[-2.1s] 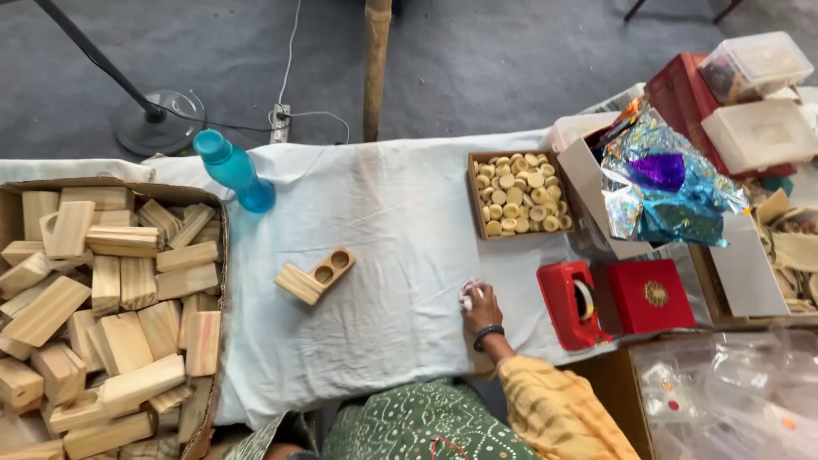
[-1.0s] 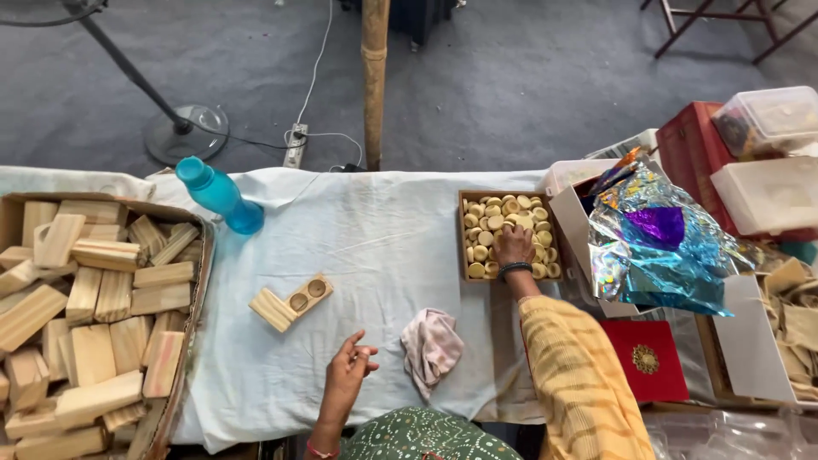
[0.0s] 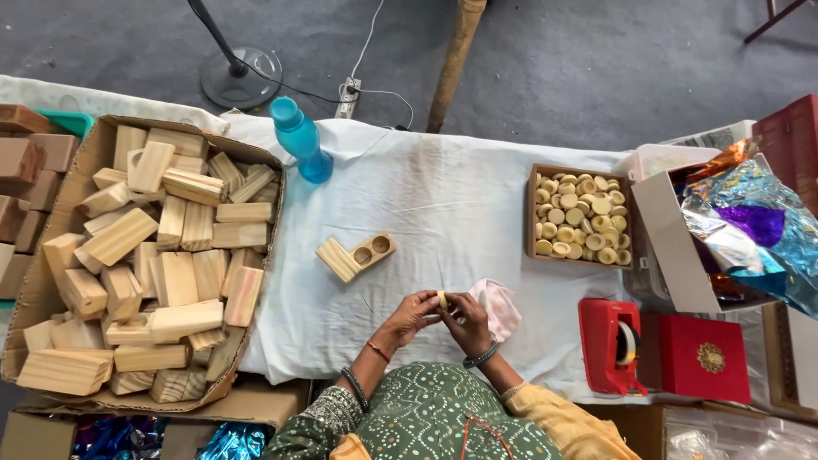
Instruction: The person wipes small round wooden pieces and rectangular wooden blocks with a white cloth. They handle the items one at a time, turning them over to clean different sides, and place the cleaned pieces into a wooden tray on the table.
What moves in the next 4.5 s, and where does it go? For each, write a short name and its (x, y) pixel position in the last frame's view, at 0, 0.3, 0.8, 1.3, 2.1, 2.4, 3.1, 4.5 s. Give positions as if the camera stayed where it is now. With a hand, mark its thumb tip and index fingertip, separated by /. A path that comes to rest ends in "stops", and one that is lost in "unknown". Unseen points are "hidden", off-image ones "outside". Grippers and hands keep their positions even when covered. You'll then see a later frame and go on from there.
white wiping cloth: (497, 309) (480, 319) (441, 300) (437, 313) (454, 304) (448, 312) (445, 303) (445, 327)
small round wooden cup: (442, 300) (427, 291) hidden hidden hidden hidden hidden (433, 293)
left hand: (438, 297)/(447, 296) (419, 287)/(433, 288) (421, 289)/(436, 295) (430, 296)/(439, 301) (435, 302)/(443, 297) (431, 296)/(441, 299) (431, 294)/(441, 291) (433, 309)/(437, 285)
right hand: (441, 309)/(446, 294) (471, 301)/(484, 279) (450, 300)/(449, 277) (437, 310)/(429, 289) (448, 307)/(444, 288) (446, 310)/(441, 289) (448, 305)/(444, 283) (445, 308)/(439, 296)

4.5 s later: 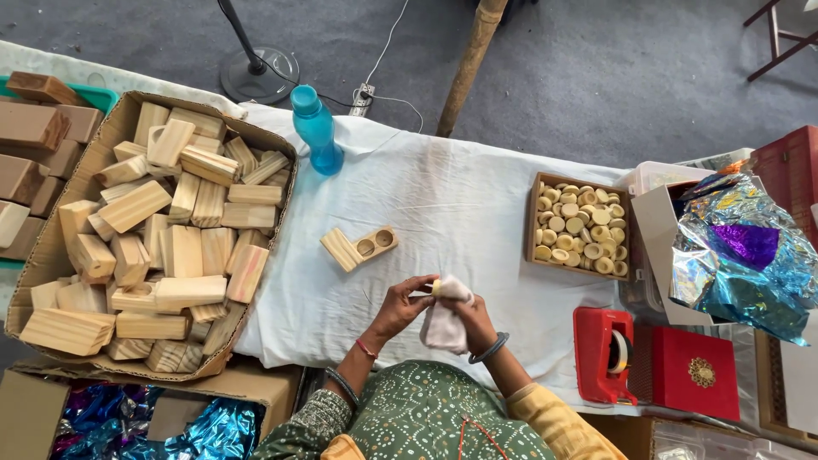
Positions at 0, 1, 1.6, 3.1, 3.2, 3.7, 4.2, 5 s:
white wiping cloth: (446, 317) (441, 292) (450, 298) (445, 293) (441, 286) (442, 292) (447, 312) (509, 313)
small round wooden cup: (436, 286) hidden hidden (428, 276) (427, 279) (425, 292) (371, 249) (372, 252)
left hand: (435, 301)/(440, 279) (430, 291)/(438, 296) (435, 293)/(441, 283) (419, 275)/(424, 275) (426, 281)/(429, 278) (431, 294)/(432, 292) (368, 247)/(367, 243) (379, 270)/(384, 257)
right hand: (446, 302)/(440, 291) (444, 295)/(441, 273) (443, 298)/(445, 276) (445, 295)/(444, 275) (442, 290)/(439, 271) (439, 300)/(437, 281) (446, 321)/(445, 306) (514, 310)/(512, 297)

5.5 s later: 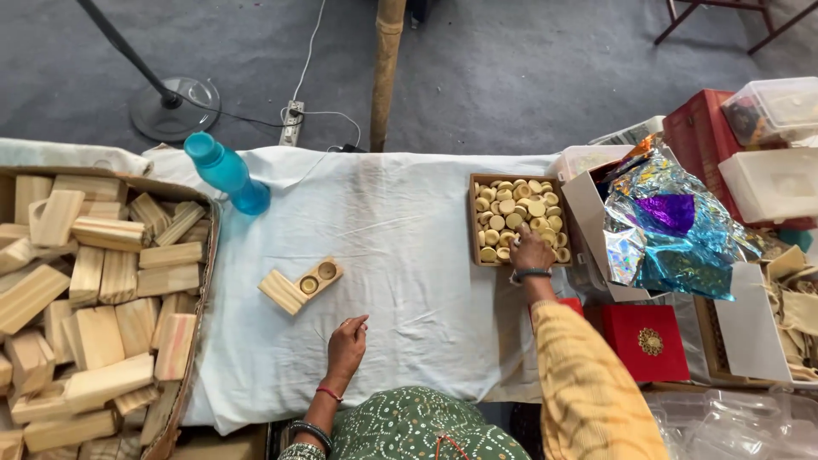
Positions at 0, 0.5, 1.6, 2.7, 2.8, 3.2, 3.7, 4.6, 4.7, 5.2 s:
white wiping cloth: (516, 273) (501, 268) (398, 340) (396, 346) (405, 353) (398, 354) (395, 336) (406, 350) (400, 326) (408, 353)
small round wooden cup: hidden (491, 250) (393, 312) hidden hidden (397, 323) stops
left hand: (362, 327)/(368, 317) (385, 317)/(390, 311) (387, 314)/(398, 303) (387, 316)/(401, 330) (391, 322)/(403, 334) (392, 321)/(399, 312) stops
right hand: (509, 238)/(518, 230) (493, 252)/(503, 249) (398, 343)/(397, 323) (394, 334)/(388, 316) (397, 337)/(390, 320) (400, 327)/(400, 316) (394, 334)/(392, 317) (401, 328)/(396, 311) stops

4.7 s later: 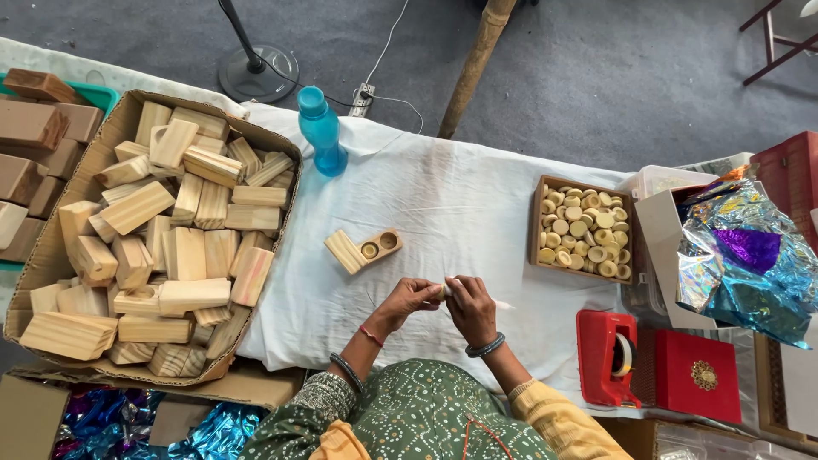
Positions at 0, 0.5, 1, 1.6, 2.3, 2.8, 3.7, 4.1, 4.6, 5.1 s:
white wiping cloth: (451, 291) (454, 318) (452, 319) (454, 322) (430, 305) (433, 321) (443, 317) (431, 319) (435, 321) (439, 314)
small round wooden cup: (442, 291) (445, 286) (443, 287) (438, 286) (437, 273) (431, 281) (442, 281) (428, 273) (431, 274) (436, 276)
left hand: (438, 286)/(445, 292) (439, 287)/(447, 286) (437, 285)/(446, 283) (434, 280)/(443, 286) (431, 282)/(439, 273) (437, 282)/(443, 290) (438, 282)/(441, 281) (426, 274)/(431, 272) (432, 280)/(431, 281) (432, 278)/(432, 277)

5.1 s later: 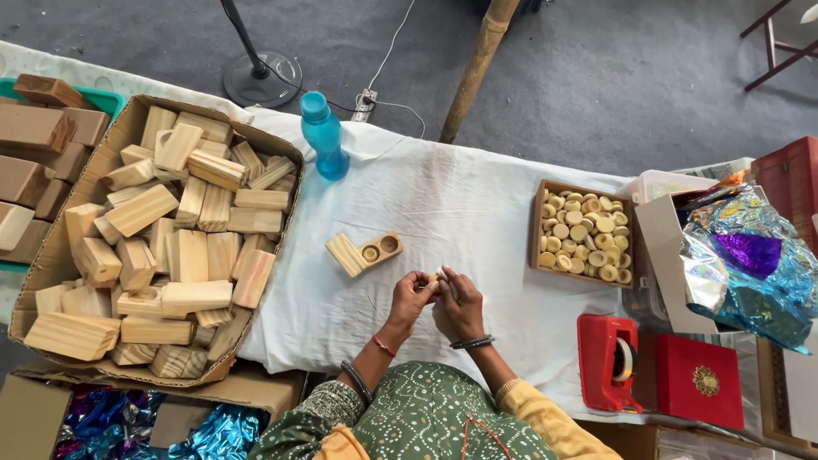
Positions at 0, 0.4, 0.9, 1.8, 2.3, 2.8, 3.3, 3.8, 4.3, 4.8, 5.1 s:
small round wooden cup: (438, 279) (440, 283) (429, 275) (436, 281) (432, 277) (437, 286) (434, 287) (433, 282) (434, 285) (435, 288) (432, 296)
left hand: (434, 281)/(434, 280) (435, 284)/(436, 274) (425, 277)/(421, 276) (431, 280)/(433, 276) (428, 277)/(442, 278) (438, 284)/(445, 277) (430, 277)/(433, 283) (433, 284)/(431, 287) (428, 282)/(427, 286) (438, 291)/(444, 294) (440, 302)/(434, 301)

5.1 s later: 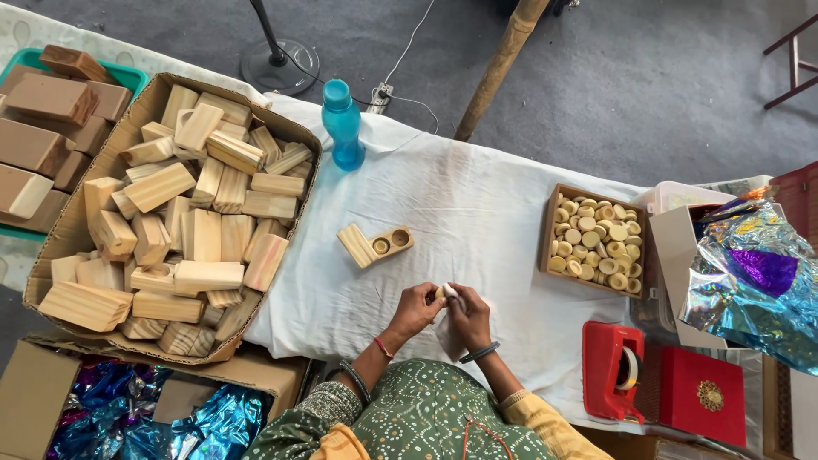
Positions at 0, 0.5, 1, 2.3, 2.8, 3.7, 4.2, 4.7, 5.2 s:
white wiping cloth: (450, 327) (459, 322) (459, 324) (449, 344) (469, 325) (515, 303) (515, 303) (493, 298) (404, 254)
wooden block box with swivel lid: (377, 245) (377, 245) (377, 245) (377, 245) (381, 249) (392, 247) (404, 257) (413, 257) (415, 258)
small round wooden cup: (440, 294) (444, 290) (445, 292) (405, 237) (404, 244) (404, 244) hidden hidden hidden
left hand: (447, 301)/(441, 299) (446, 298)/(446, 293) (441, 286)/(444, 293) (403, 237)/(395, 233) (363, 256)/(362, 247) (384, 263)/(376, 239) (399, 275)/(398, 247) (405, 278)/(394, 250) (393, 277)/(394, 256)
right hand: (453, 296)/(452, 281) (453, 294)/(450, 284) (456, 292)/(451, 286) (475, 331)/(472, 324) (491, 300)/(491, 292) (416, 270)/(421, 241) (443, 278)/(450, 257) (494, 286)/(496, 271) (403, 267)/(401, 254)

